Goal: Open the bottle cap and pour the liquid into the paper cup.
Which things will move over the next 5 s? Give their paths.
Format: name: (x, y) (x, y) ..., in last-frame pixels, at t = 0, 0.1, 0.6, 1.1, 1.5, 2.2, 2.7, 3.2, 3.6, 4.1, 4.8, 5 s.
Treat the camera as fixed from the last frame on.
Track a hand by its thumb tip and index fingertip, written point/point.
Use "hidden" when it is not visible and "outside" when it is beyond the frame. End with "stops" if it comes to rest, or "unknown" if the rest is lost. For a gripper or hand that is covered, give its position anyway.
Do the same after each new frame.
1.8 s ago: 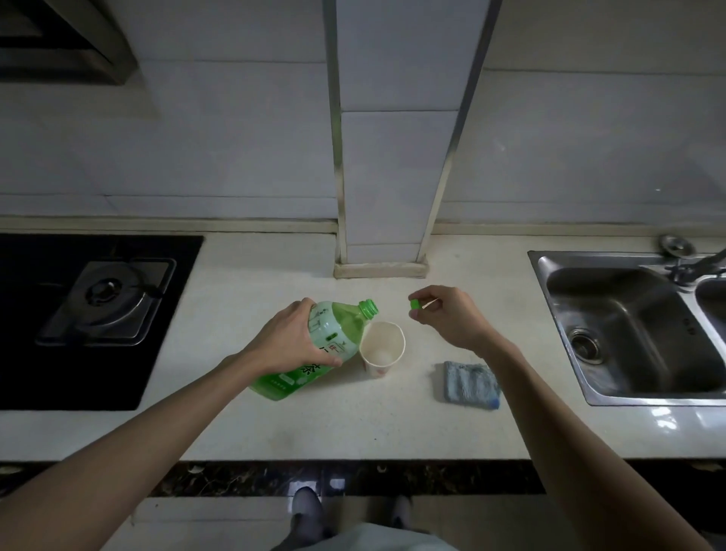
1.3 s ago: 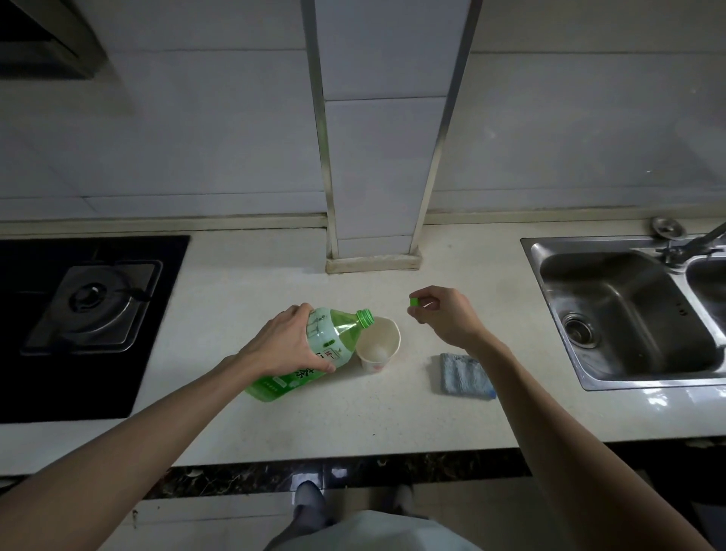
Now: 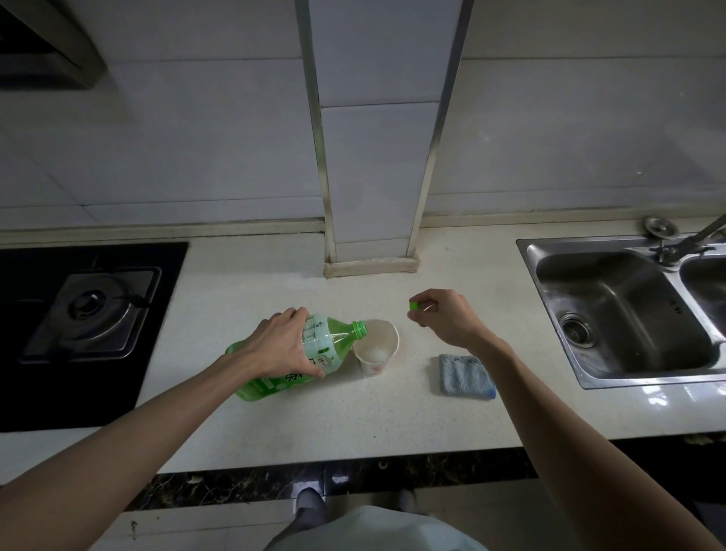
green tea bottle: (294, 356) (294, 357) (292, 358) (291, 360) (289, 358) (290, 354) (288, 354) (286, 353) (286, 353) (290, 342) (283, 347) (279, 354)
green bottle cap: (414, 306) (413, 308) (417, 314) (419, 316) (419, 317) (417, 314) (413, 314) (408, 313) (406, 315) (389, 297) (344, 292) (335, 289)
left hand: (329, 374)/(310, 324) (329, 374)/(309, 324) (328, 378)/(309, 326) (327, 380)/(307, 327) (325, 378)/(305, 326) (325, 374)/(305, 321) (323, 373)/(303, 320) (321, 374)/(301, 319) (322, 374)/(301, 319) (324, 359)/(300, 306) (314, 358)/(299, 308) (302, 368)/(300, 318)
right hand: (411, 312)/(412, 301) (409, 313)/(411, 303) (414, 320)/(416, 310) (415, 321)/(416, 312) (415, 322)/(417, 312) (414, 320)/(415, 311) (409, 319)/(411, 311) (404, 319)/(405, 311) (403, 322)/(404, 311) (390, 306)/(385, 289) (352, 302)/(334, 283) (337, 299)/(320, 278)

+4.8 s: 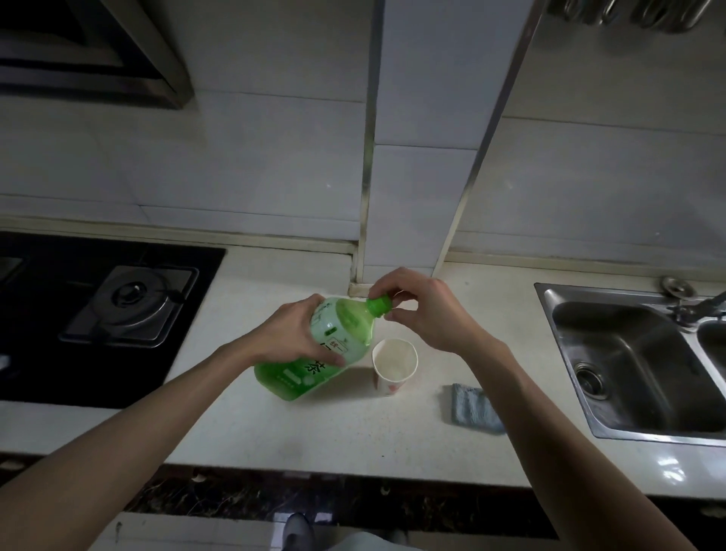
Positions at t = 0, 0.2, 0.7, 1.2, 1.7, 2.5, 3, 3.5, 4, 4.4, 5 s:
green tea bottle: (316, 349) (314, 355) (307, 356) (316, 348) (332, 339) (354, 318) (353, 316) (348, 318) (341, 309) (336, 301) (325, 295)
green bottle cap: (380, 304) (373, 301) (372, 304) (380, 301) (396, 287) (407, 264) (410, 253) (407, 251) (398, 249) (393, 241) (380, 237)
left hand: (344, 362)/(334, 316) (333, 369)/(335, 325) (336, 370)/(329, 322) (345, 362)/(336, 316) (360, 356)/(348, 312) (386, 326)/(366, 286) (382, 327)/(368, 284) (373, 329)/(366, 285) (362, 323)/(360, 280) (367, 314)/(352, 265) (351, 310)/(344, 261)
right hand: (385, 315)/(372, 296) (374, 309)/(362, 289) (369, 270)/(381, 310) (365, 287)/(393, 315) (381, 269)/(414, 299) (396, 229)/(424, 268) (401, 226)/(428, 262) (390, 228)/(427, 262) (381, 229)/(419, 265) (391, 229)/(409, 259) (372, 219)/(402, 249)

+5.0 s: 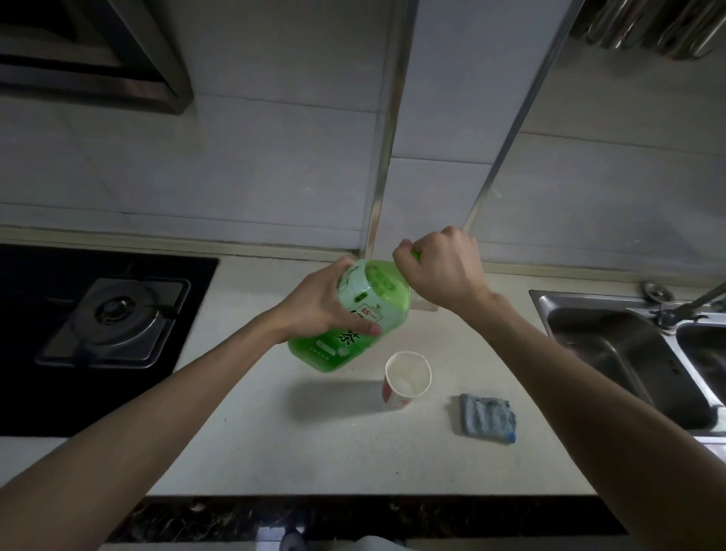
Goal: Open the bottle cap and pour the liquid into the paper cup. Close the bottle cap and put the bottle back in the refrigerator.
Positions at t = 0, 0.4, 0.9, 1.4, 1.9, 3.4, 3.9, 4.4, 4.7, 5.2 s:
green tea bottle: (352, 315) (351, 327) (332, 284) (289, 322) (46, 549) hidden hidden hidden hidden hidden
green bottle cap: (414, 256) (409, 269) (338, 206) (247, 232) outside hidden hidden hidden hidden hidden
left hand: (381, 330)/(369, 279) (386, 343)/(359, 293) (359, 289)/(318, 253) (326, 324)/(256, 296) (118, 503)/outside unknown
right hand: (406, 237)/(438, 269) (402, 255)/(423, 288) (369, 263)/(355, 260) (322, 309)/(298, 287) (105, 463)/(43, 430) unknown

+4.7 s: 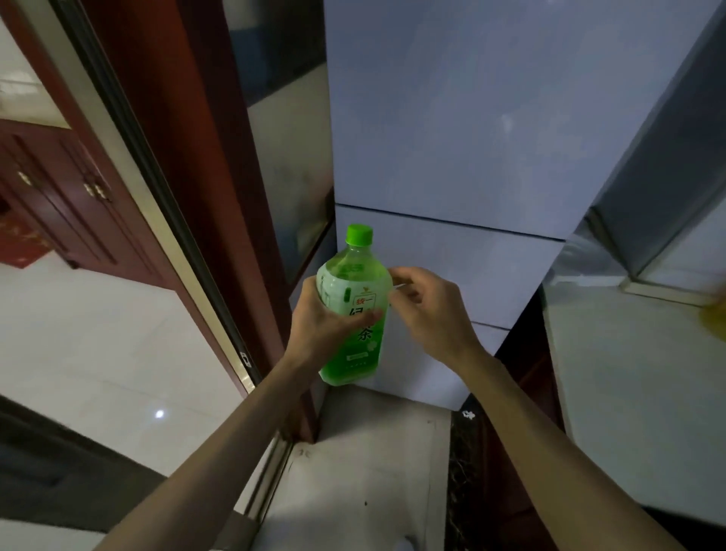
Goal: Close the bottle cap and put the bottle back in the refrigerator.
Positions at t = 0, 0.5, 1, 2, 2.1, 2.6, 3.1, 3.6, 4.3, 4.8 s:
green tea bottle: (353, 312) (376, 222) (330, 175) (291, 159) (288, 162) (284, 184) (280, 242) (306, 313) (333, 274) (387, 188)
green bottle cap: (360, 234) (372, 156) (323, 117) (285, 104) (281, 106) (277, 124) (266, 163) (294, 210) (334, 183) (405, 67)
pale lavender refrigerator door: (493, 102) (493, 102) (493, 102) (468, 89) (469, 94) (469, 92) (485, 92) (548, 104) (626, 154) outside
left hand: (379, 318)/(336, 287) (390, 241)/(342, 223) (357, 201)/(317, 195) (333, 181)/(296, 179) (329, 184)/(294, 184) (323, 205)/(291, 199) (319, 247)/(272, 233) (355, 299)/(301, 274) (386, 279)/(351, 255) (453, 209)/(417, 183)
right hand: (393, 289)/(386, 274) (393, 220)/(385, 208) (363, 174)/(353, 170) (325, 151)/(333, 124) (330, 147)/(333, 124) (324, 166)/(328, 151) (330, 217)/(335, 208) (383, 281)/(391, 280) (408, 307)/(419, 313) (452, 336)/(466, 301)

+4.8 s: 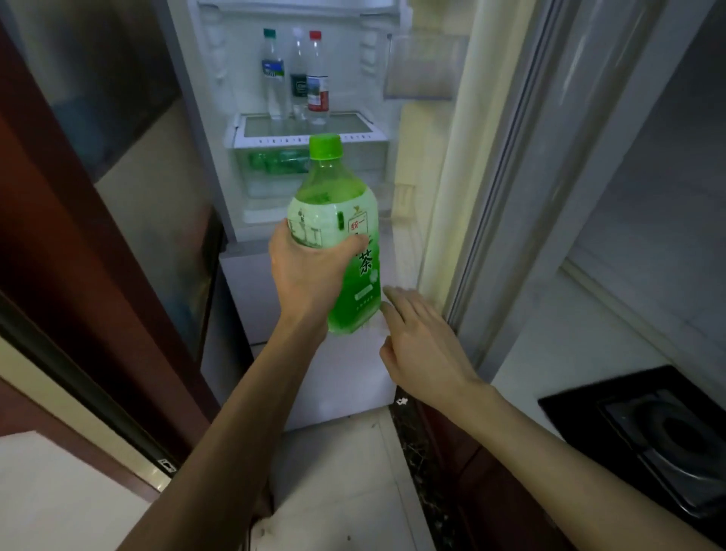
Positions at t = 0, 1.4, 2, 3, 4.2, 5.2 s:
green tea bottle: (337, 241) (436, 235) (424, 258) (387, 262) hidden hidden
green bottle cap: (326, 147) (454, 181) (431, 194) (391, 193) hidden hidden
pale lavender refrigerator door: (516, 170) (548, 168) (543, 169) (471, 163) (348, 134) (315, 133)
left hand: (366, 237)/(322, 222) (437, 242)/(400, 227) (445, 224)/(404, 211) (348, 309)/(356, 303) (261, 300)/(255, 287) (216, 220)/(208, 210)
right hand: (394, 339)/(391, 306) (425, 348)/(414, 323) (416, 361)/(406, 332) (473, 269)/(454, 270) (302, 224)/(272, 198) (229, 172)/(208, 148)

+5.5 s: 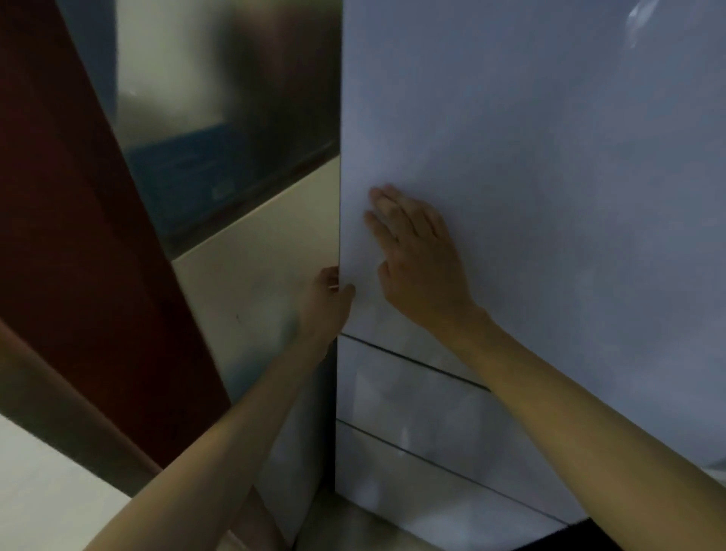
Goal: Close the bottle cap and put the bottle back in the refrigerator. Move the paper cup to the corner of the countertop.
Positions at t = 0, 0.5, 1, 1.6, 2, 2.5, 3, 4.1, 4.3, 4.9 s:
pale lavender refrigerator door: (533, 204) (526, 213) (560, 230) (560, 230) (560, 230) (560, 230) hidden hidden hidden hidden
left hand: (353, 293)/(348, 279) (349, 298)/(343, 278) (369, 313)/(371, 313) (537, 516)/(525, 489) outside unknown
right hand: (394, 250)/(376, 210) (392, 261)/(375, 221) (439, 314)/(429, 302) outside unknown

